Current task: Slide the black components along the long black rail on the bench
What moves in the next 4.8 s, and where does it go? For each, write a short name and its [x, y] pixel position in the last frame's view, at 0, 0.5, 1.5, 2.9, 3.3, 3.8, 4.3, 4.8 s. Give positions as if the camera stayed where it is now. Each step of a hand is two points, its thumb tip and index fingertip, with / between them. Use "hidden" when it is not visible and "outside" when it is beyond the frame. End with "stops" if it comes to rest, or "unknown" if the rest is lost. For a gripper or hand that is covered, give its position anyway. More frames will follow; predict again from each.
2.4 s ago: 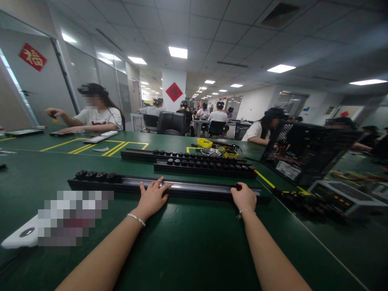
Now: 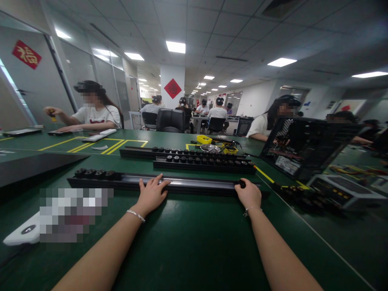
small black sliding component: [242, 184] [244, 184] [246, 184] [249, 184] [250, 185] stops
right hand: [238, 184]/[241, 180] [240, 184]/[242, 180] [242, 185]/[244, 181] [245, 185]/[249, 180] [247, 185]/[251, 180] stops

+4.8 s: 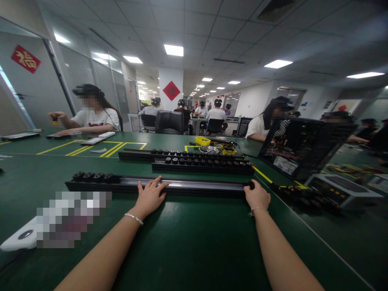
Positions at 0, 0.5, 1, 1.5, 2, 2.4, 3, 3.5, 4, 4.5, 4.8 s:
small black sliding component: [252, 185] [253, 185] [255, 186] [257, 186] [260, 187] [260, 187] [264, 187] [265, 188] stops
right hand: [248, 186]/[252, 181] [250, 186]/[254, 181] [252, 186]/[256, 182] [253, 186]/[257, 182] [256, 186]/[261, 182] [256, 186]/[260, 182] [259, 187]/[265, 184] [261, 187]/[266, 184] [262, 187]/[267, 184] [262, 187]/[269, 184] [262, 187]/[270, 184]

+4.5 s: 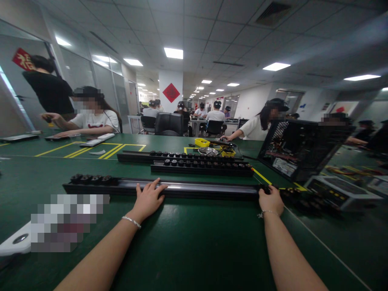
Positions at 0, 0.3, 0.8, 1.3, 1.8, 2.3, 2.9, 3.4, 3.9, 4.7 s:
small black sliding component: [266, 190] [267, 190] [270, 190] [271, 190] [281, 193] hidden hidden hidden hidden hidden
left hand: [162, 195]/[166, 186] [162, 195]/[166, 187] [162, 195]/[166, 187] [162, 195]/[167, 187] [162, 196]/[166, 187] [163, 195]/[166, 187] [129, 181]/[119, 176] [126, 182]/[117, 179] stops
right hand: [261, 189]/[268, 186] [261, 189]/[270, 186] [264, 190]/[272, 188] [265, 190]/[274, 188] [275, 194]/[284, 190] [284, 202]/[292, 200] [247, 185]/[249, 178] [242, 188]/[239, 182] stops

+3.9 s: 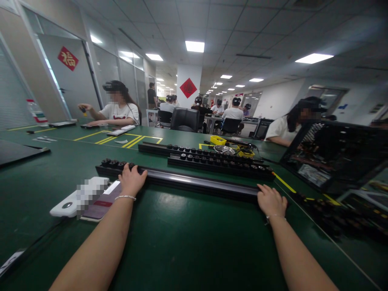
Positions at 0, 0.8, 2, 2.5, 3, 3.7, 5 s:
small black sliding component: [132, 167] [134, 168] [136, 168] [140, 168] [142, 169] [145, 169] [147, 169]
left hand: [146, 170]/[137, 166] [145, 170]/[139, 168] [146, 170]/[143, 169] [146, 171]/[146, 170] [146, 170]/[148, 169] [153, 172]/[150, 166] [154, 173]/[154, 175]

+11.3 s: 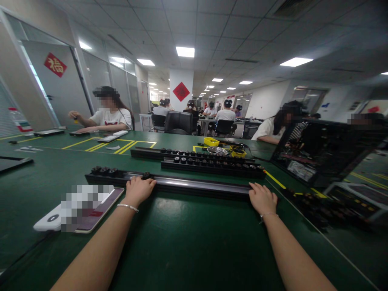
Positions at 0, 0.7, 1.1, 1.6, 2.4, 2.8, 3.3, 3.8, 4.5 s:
small black sliding component: [146, 176] [147, 176] [147, 176] [148, 177] [148, 177] [149, 176] [150, 176] [151, 177] [156, 177]
left hand: [155, 181]/[152, 181] [155, 180]/[153, 181] [155, 181]/[153, 182] [155, 181]/[153, 182] [155, 181]/[153, 182] [156, 182]/[154, 182] [156, 182]/[155, 183] [158, 182]/[155, 183] [163, 184]/[161, 182]
right hand: [253, 189]/[249, 184] [253, 189]/[250, 184] [253, 189]/[250, 184] [253, 189]/[250, 183] [253, 189]/[250, 184] [253, 189]/[250, 183] [253, 189]/[249, 184] [243, 187]/[242, 184] [232, 187]/[230, 182]

